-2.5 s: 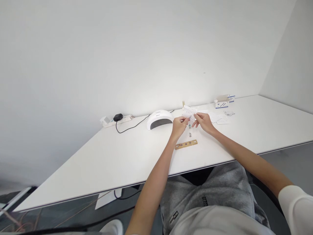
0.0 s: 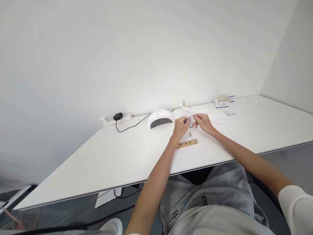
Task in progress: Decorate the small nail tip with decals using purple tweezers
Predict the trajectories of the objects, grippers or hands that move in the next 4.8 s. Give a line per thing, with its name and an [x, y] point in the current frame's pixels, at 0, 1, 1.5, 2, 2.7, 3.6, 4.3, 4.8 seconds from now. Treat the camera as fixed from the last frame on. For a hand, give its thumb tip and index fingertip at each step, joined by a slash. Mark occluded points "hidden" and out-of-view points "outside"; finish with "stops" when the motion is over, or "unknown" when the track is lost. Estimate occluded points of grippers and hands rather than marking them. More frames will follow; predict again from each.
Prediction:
purple tweezers: [187, 121] [184, 119] [183, 121] [183, 121] [183, 121] [178, 116] stops
white patterned decal sheet: [188, 115] [192, 122] [193, 123] [192, 123] [193, 123] [205, 120] stops
left hand: [190, 119]/[189, 124] [187, 118]/[190, 114] [187, 120]/[191, 118] [188, 120]/[191, 119] [187, 120]/[191, 119] [185, 116]/[185, 114] [184, 117]/[181, 116] [186, 118]/[183, 118]
right hand: [192, 114]/[196, 121] [196, 117]/[201, 121] [195, 117]/[200, 121] [195, 118]/[200, 122] [195, 118]/[200, 121] [212, 118]/[213, 118] [192, 137]/[190, 134] [189, 137]/[189, 136]

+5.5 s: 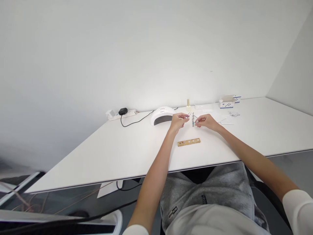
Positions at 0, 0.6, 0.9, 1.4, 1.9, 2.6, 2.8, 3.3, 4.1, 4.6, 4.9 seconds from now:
left hand: [192, 119]/[189, 117] [193, 118]/[192, 119] [193, 119]/[193, 120] [193, 119]/[193, 121] [193, 119]/[193, 121] [193, 119]/[193, 121] [193, 119]/[193, 121] [193, 120]/[193, 121] [191, 115]/[193, 117] [186, 107]/[182, 110] [188, 109]/[184, 111]
right hand: [195, 125]/[196, 123] [197, 119]/[199, 119] [197, 119]/[198, 119] [196, 119]/[197, 120] [197, 119]/[197, 119] [198, 119]/[197, 120] [198, 119]/[197, 120] [199, 119]/[198, 120] [199, 119]/[198, 120] [198, 121]/[198, 121] [196, 121]/[197, 122]

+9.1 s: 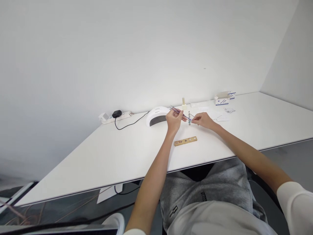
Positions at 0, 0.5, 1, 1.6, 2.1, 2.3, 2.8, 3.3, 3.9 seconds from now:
small nail tip on a stand: [192, 120] [192, 118] [191, 117] [192, 124] [190, 128] stops
left hand: [185, 109]/[181, 112] [182, 107]/[178, 111] [181, 107]/[178, 111] stops
right hand: [192, 121]/[192, 123] [191, 119]/[192, 120] [191, 118]/[192, 118] [193, 126]/[193, 125] [190, 131]/[190, 129] [190, 133]/[190, 130] [196, 128]/[193, 126] [210, 112]/[210, 111] [202, 121]/[205, 115]

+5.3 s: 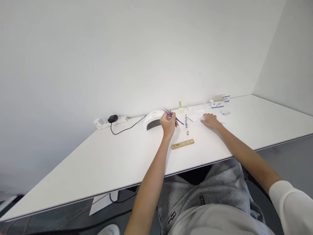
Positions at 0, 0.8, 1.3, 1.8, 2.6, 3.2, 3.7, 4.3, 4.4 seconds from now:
purple tweezers: [173, 117] [175, 117] [175, 117] [175, 118] [177, 117] [182, 121] stops
glossy white decal sheet: [194, 108] [194, 108] [197, 109] [197, 98] [189, 111] stops
left hand: [176, 112]/[174, 114] [176, 112]/[175, 115] [177, 112]/[176, 115] [177, 112]/[176, 114] [180, 115]/[181, 117] [185, 120]/[185, 123] stops
right hand: [201, 120]/[203, 117] [197, 112]/[206, 108] [201, 110]/[204, 108] [202, 99]/[206, 101] [190, 114]/[189, 112] [186, 117]/[188, 117] stops

